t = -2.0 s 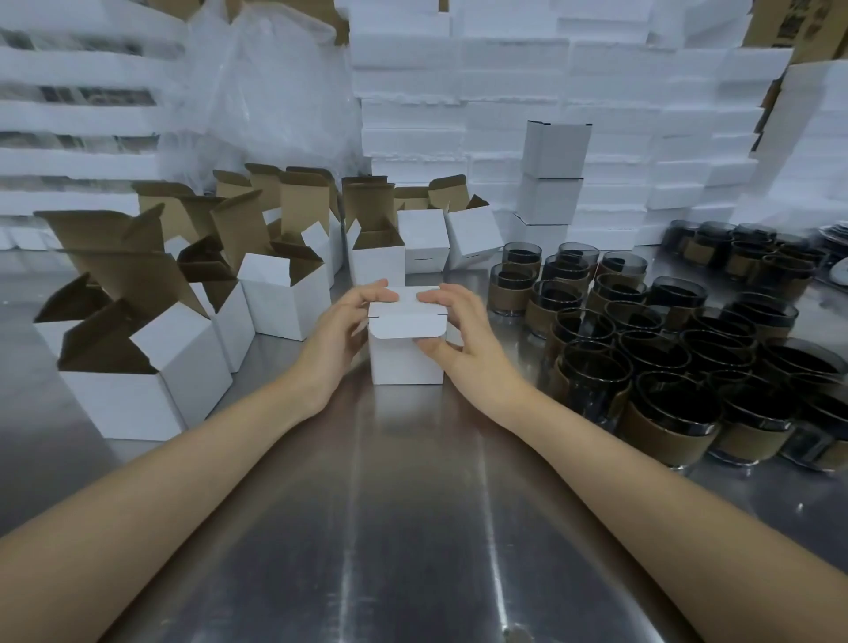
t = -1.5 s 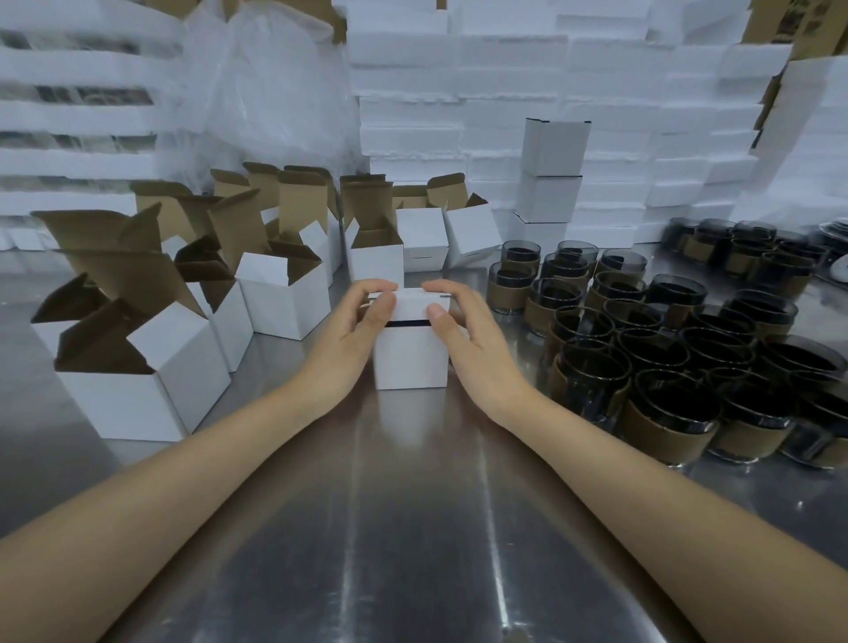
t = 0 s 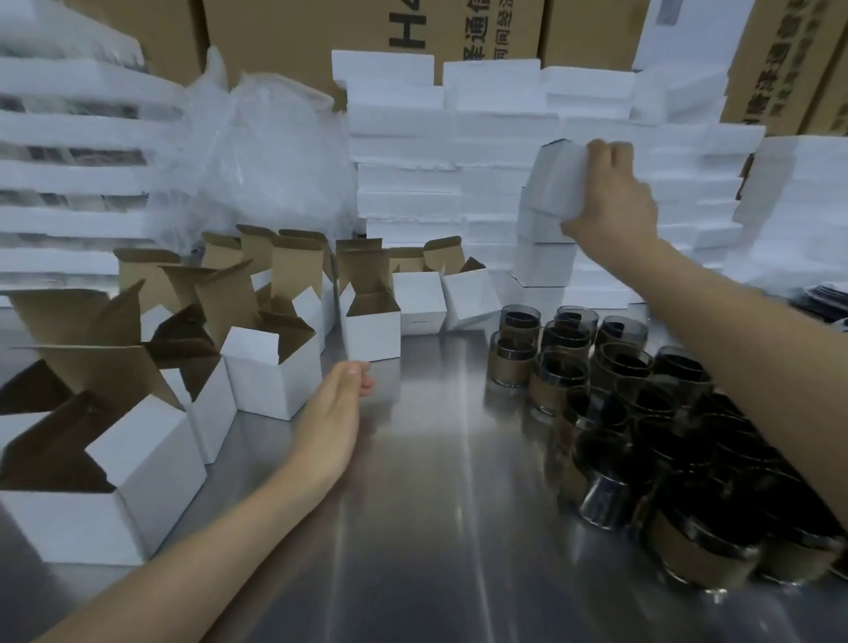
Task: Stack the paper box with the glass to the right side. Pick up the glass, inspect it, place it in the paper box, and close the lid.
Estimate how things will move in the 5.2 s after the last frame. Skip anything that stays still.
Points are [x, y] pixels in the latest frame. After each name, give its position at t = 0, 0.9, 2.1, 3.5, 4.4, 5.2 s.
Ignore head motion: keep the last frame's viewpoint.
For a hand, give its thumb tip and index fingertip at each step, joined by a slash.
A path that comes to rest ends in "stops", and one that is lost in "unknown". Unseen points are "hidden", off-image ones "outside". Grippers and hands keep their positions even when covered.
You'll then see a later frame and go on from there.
white paper box: [562, 179] [545, 162] [550, 161] [562, 169] stops
white paper box: [272, 367] [272, 367] [272, 367] [418, 391] [401, 409] [373, 398]
smoky glass with brown sleeve: [511, 359] [511, 359] [511, 359] [511, 359] [511, 359] [487, 376]
left hand: [346, 361]/[373, 367] [357, 374]/[389, 386] [363, 377]/[392, 396] [430, 427]/[428, 387] [405, 391]/[367, 359] [380, 393]/[351, 353]
right hand: [571, 225]/[593, 158] [570, 194]/[584, 125] [536, 176]/[605, 143] [422, 380]/[448, 329] [448, 382]/[445, 354] [476, 395]/[476, 351]

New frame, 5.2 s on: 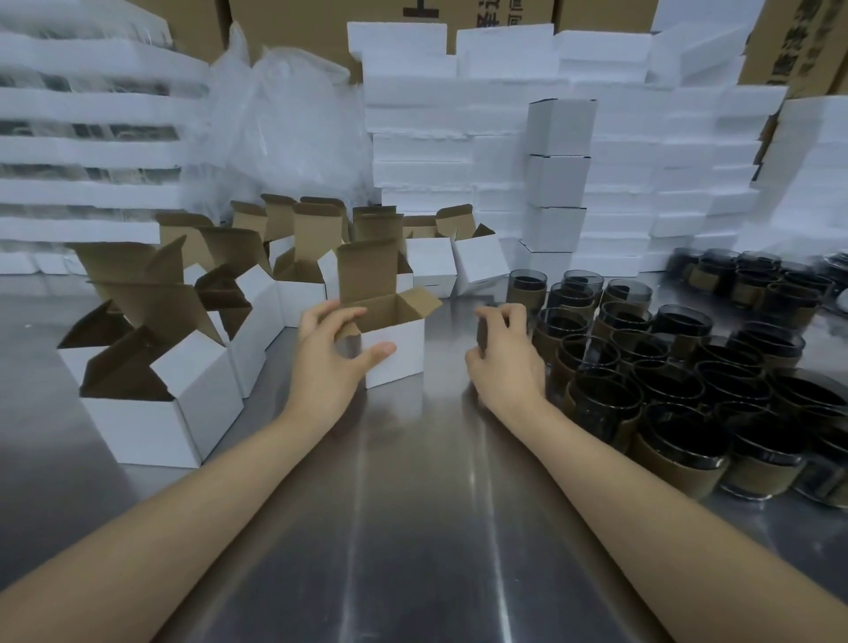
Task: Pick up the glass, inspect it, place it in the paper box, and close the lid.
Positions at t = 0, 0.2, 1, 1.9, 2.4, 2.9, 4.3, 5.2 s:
white paper box: [386, 338] [375, 328] [364, 319] stops
smoky glass with brown sleeve: [493, 331] [473, 339] [455, 348] [432, 348] [429, 327] [431, 321] [415, 336] [442, 331]
left hand: [392, 339]/[366, 304] [368, 338]/[357, 298] [415, 379]/[404, 323] [431, 380]/[436, 323] [418, 352]/[409, 297] [414, 356]/[405, 293] [434, 368]/[407, 296] [430, 362]/[417, 302]
right hand: [480, 345]/[482, 306] [462, 334]/[465, 320] [464, 340]/[466, 319] [431, 344]/[448, 317] [422, 356]/[443, 288] [419, 361]/[446, 286] [419, 370]/[437, 306] [425, 377]/[437, 318]

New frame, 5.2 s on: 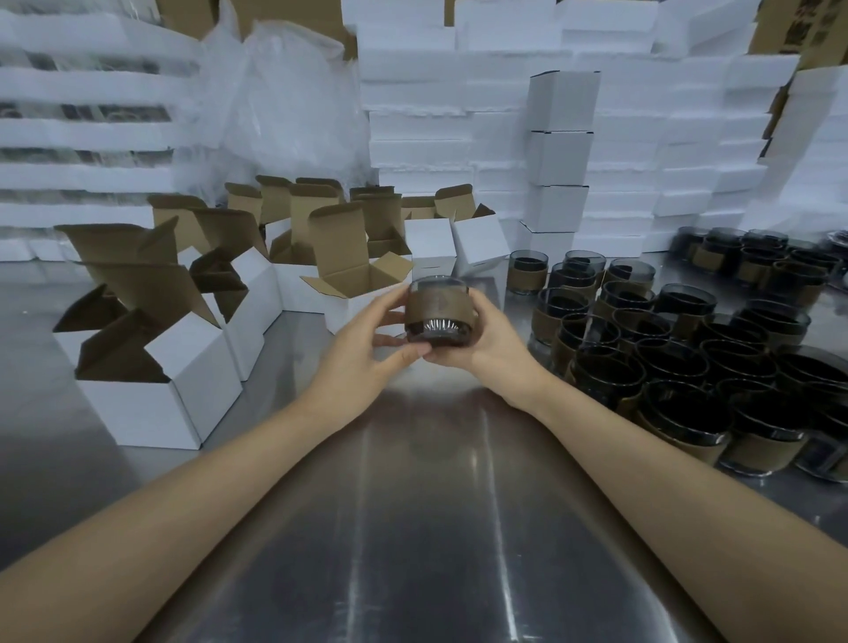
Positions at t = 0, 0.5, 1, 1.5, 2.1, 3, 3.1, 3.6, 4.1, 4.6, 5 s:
white paper box: [358, 292] [358, 292] [367, 292] [416, 310] [429, 345] [417, 338] [417, 338] [417, 341] [413, 346] stops
smoky glass with brown sleeve: [440, 312] [416, 302] [438, 318] [462, 265] [440, 305] [423, 314] [423, 314] hidden hidden hidden hidden
left hand: [428, 343]/[414, 282] [403, 307]/[409, 298] [403, 346]/[387, 268] [387, 326]/[392, 296] [416, 344]/[412, 333] [421, 347]/[363, 259] [423, 348]/[385, 266] [422, 345]/[394, 292] [404, 317]/[410, 297] [398, 316]/[416, 311] [409, 315]/[405, 277]
right hand: [424, 358]/[435, 299] [433, 301]/[408, 324] [416, 348]/[434, 292] [453, 281]/[496, 236] [427, 309]/[444, 300] [422, 329]/[464, 265] [420, 332]/[452, 272] [421, 334]/[429, 295] [440, 305]/[427, 296] [432, 320]/[412, 303] [438, 320]/[405, 302]

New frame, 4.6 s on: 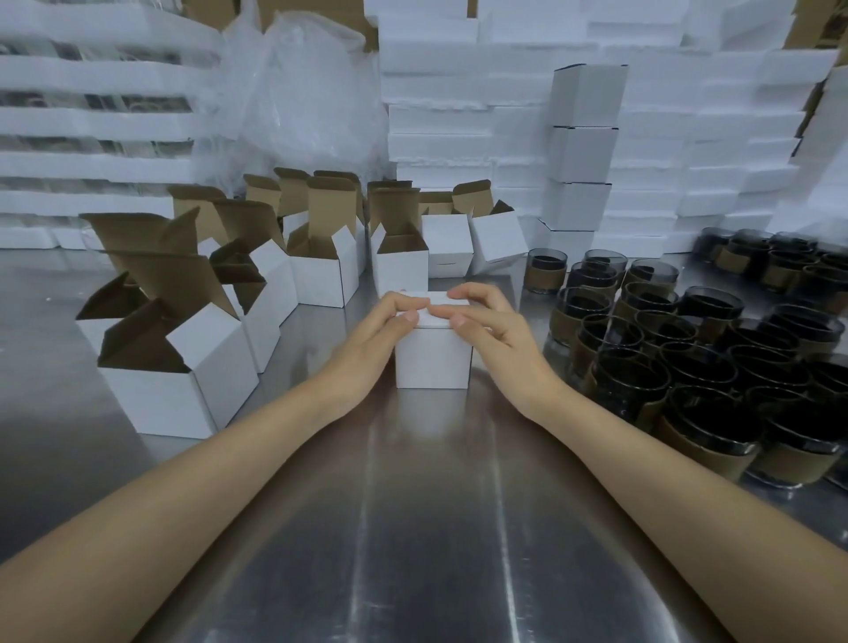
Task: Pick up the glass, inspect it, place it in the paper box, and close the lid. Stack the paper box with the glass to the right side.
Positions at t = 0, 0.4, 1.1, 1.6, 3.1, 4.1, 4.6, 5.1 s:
white paper box: [433, 343] [433, 341] [440, 334] [403, 321] [444, 302] [509, 244] [514, 243] [519, 242]
white paper box: [497, 237] [497, 237] [497, 237] [490, 234] [438, 252] [438, 252] [438, 252] [431, 254]
left hand: [416, 312]/[435, 308] [427, 312]/[423, 273] [447, 342]/[408, 286] [422, 327]/[362, 281] [454, 323]/[427, 277] [500, 267]/[501, 265] unknown
right hand: [451, 317]/[431, 299] [457, 317]/[424, 298] [491, 292]/[467, 278] [482, 275]/[507, 239] [502, 269]/[519, 269] [522, 262]/[538, 258] unknown

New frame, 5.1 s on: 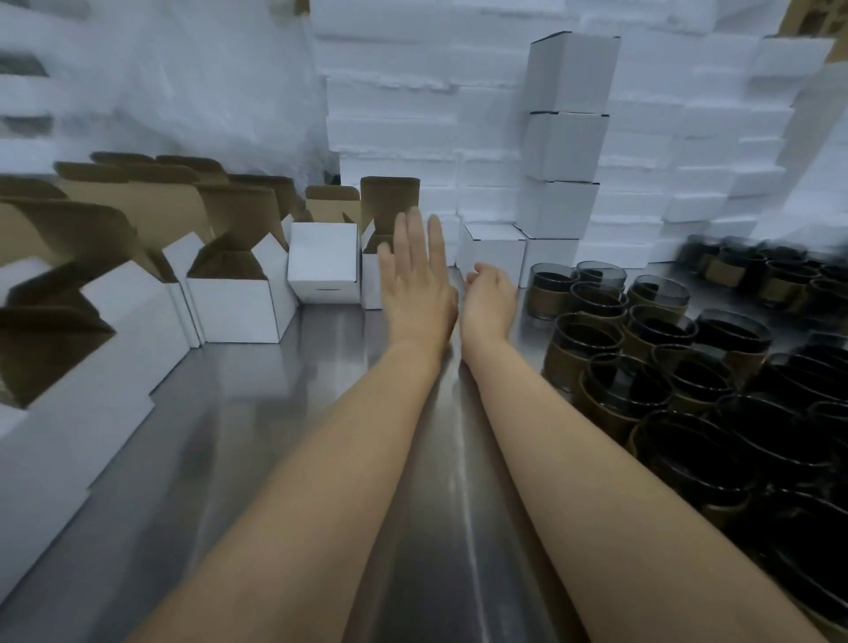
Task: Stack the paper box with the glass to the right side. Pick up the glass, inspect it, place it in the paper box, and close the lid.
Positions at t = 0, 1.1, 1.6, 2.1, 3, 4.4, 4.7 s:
white paper box: [384, 269] [407, 372] [402, 371] [396, 393] [406, 400] [246, 379] [246, 379]
smoky glass with brown sleeve: [582, 351] [582, 351] [582, 351] [582, 351] [583, 352] [413, 340] [405, 336]
left hand: [427, 270]/[419, 216] [410, 363]/[354, 304] [414, 378]/[355, 333] [420, 390]/[334, 267] [427, 413]/[348, 307] [410, 389]/[392, 294] [403, 386]/[382, 292]
right hand: [483, 273]/[467, 269] [489, 324]/[452, 326] [470, 322]/[460, 306] [465, 335]/[443, 315] [492, 337]/[514, 306] [454, 309]/[430, 287] [447, 323]/[419, 297]

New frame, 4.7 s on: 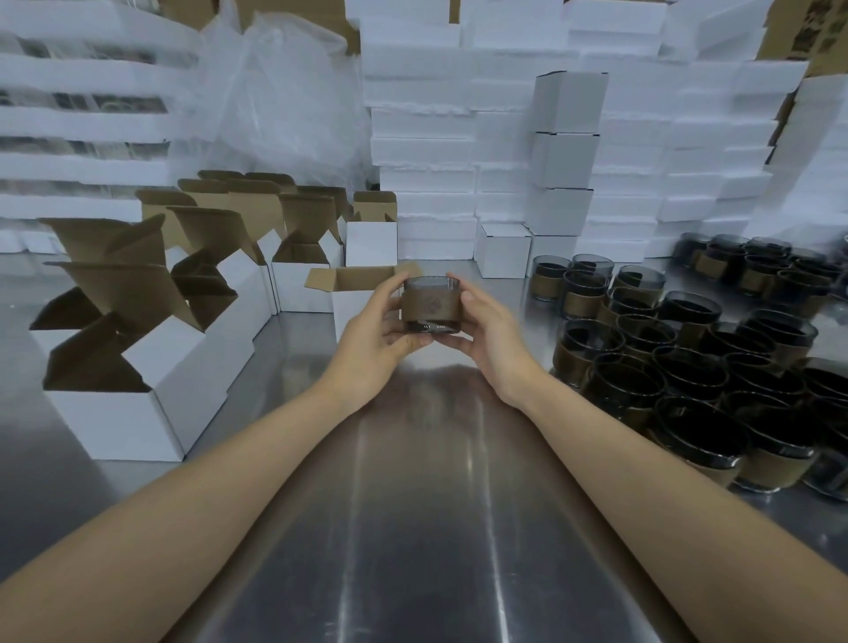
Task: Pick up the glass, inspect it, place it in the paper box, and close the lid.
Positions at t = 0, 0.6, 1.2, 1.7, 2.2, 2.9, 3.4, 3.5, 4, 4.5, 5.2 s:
white paper box: [358, 300] [358, 300] [358, 300] [358, 300] [358, 300] [358, 300] [358, 300] [358, 300] [358, 300] [358, 300] [432, 332]
smoky glass with brown sleeve: [431, 304] [430, 302] [430, 308] [426, 294] [414, 298] [421, 296] [435, 295] [443, 288] [447, 294] [460, 283] [433, 285]
left hand: [428, 337]/[415, 270] [428, 335]/[415, 268] [447, 340]/[421, 280] [429, 327]/[415, 264] [423, 330]/[406, 270] [413, 339]/[407, 257] [417, 332]/[407, 253] [424, 328]/[404, 252] [445, 326]/[428, 261] [344, 280]/[334, 263] [415, 309]/[389, 271]
right hand: [461, 295]/[441, 276] [453, 291]/[443, 276] [455, 309]/[425, 301] [428, 310]/[444, 268] [407, 332]/[440, 259] [412, 335]/[434, 268] [419, 331]/[444, 266] [426, 321]/[451, 266] [474, 269]/[421, 308] [477, 272]/[453, 269] [436, 286]/[448, 264]

